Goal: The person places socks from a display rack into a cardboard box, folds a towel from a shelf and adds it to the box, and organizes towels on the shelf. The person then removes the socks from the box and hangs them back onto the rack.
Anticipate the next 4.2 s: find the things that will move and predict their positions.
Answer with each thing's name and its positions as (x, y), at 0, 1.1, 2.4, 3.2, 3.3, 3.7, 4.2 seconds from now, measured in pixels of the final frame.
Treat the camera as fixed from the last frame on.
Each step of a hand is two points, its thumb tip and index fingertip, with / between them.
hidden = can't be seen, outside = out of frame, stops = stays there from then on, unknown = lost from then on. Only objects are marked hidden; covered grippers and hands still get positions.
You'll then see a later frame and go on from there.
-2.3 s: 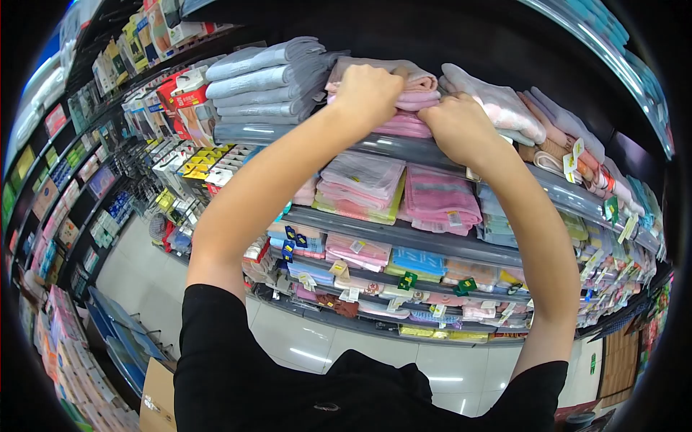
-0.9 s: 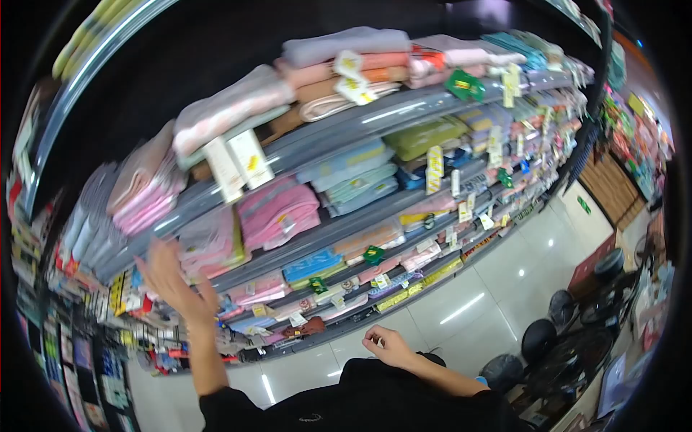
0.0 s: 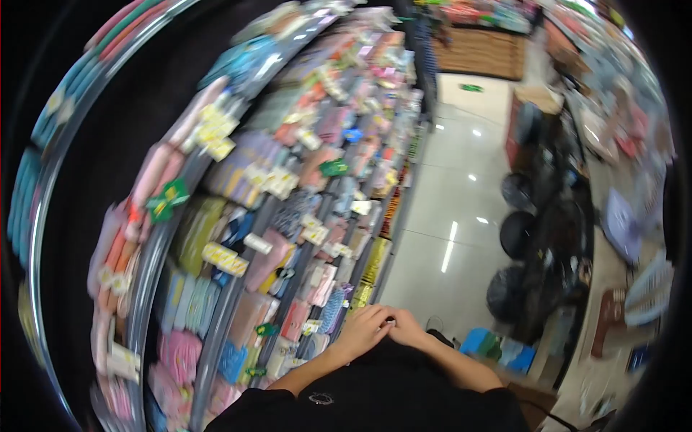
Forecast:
bundle of black and blue-grey socks: hidden outside (443, 419) (467, 418) (473, 422) outside outside
left hand: (390, 325)/(392, 314) (373, 377)/(374, 374) (365, 401)/(369, 394) (369, 403)/(374, 399) (370, 403)/(376, 400) outside outside
right hand: (385, 325)/(377, 316) (400, 407)/(402, 407) (460, 426)/(462, 422) (465, 431)/(467, 429) outside outside outside

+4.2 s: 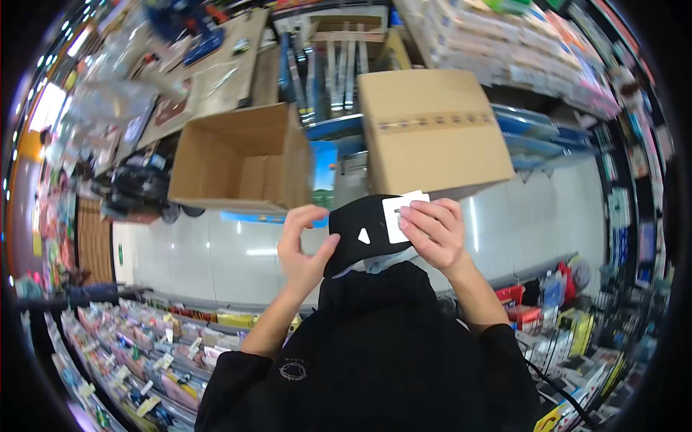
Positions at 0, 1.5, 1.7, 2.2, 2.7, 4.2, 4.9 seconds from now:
bundle of black and blue-grey socks: (373, 231) (477, 173) (469, 169) (447, 162) (533, 204) (623, 251) (615, 293)
small white paper scrap: (363, 235) hidden (238, 166) (246, 140) hidden hidden hidden
left hand: (338, 239)/(321, 209) (248, 162)/(244, 163) (242, 168)/(232, 162) (231, 132)/(227, 134) (526, 217)/(543, 179) (624, 253)/(625, 254) (615, 295)/(616, 299)
right hand: (408, 225)/(406, 221) (510, 171)/(508, 159) unknown

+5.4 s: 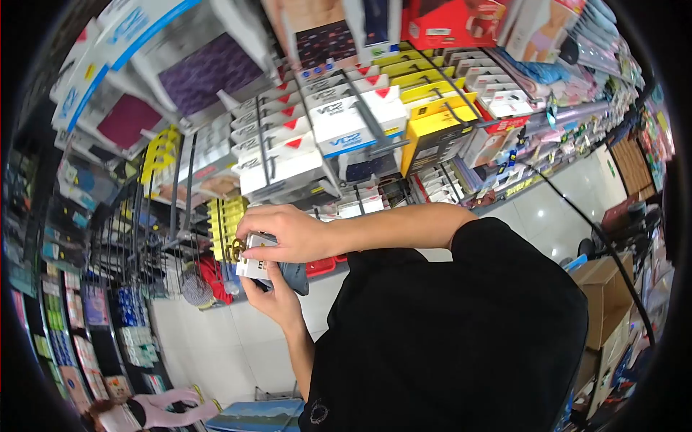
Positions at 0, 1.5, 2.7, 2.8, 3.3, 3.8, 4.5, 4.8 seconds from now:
bundle of black and blue-grey socks: (270, 267) (181, 384) (118, 358) (112, 354) (102, 325) (95, 306) (95, 275) (92, 280)
left hand: (269, 259)/(251, 251) (185, 379)/(187, 387) (118, 357)/(116, 352) (110, 354)/(109, 349) (105, 333)/(102, 329) (113, 330)/(111, 325) (106, 331)/(105, 326) (93, 328)/(92, 324)
right hand: (252, 254)/(245, 236) (163, 378)/(160, 377) (109, 351)/(109, 349) (107, 351)/(106, 347) (97, 316)/(96, 312) (92, 298)/(90, 293) (90, 267)/(91, 263) (94, 296)/(89, 289)

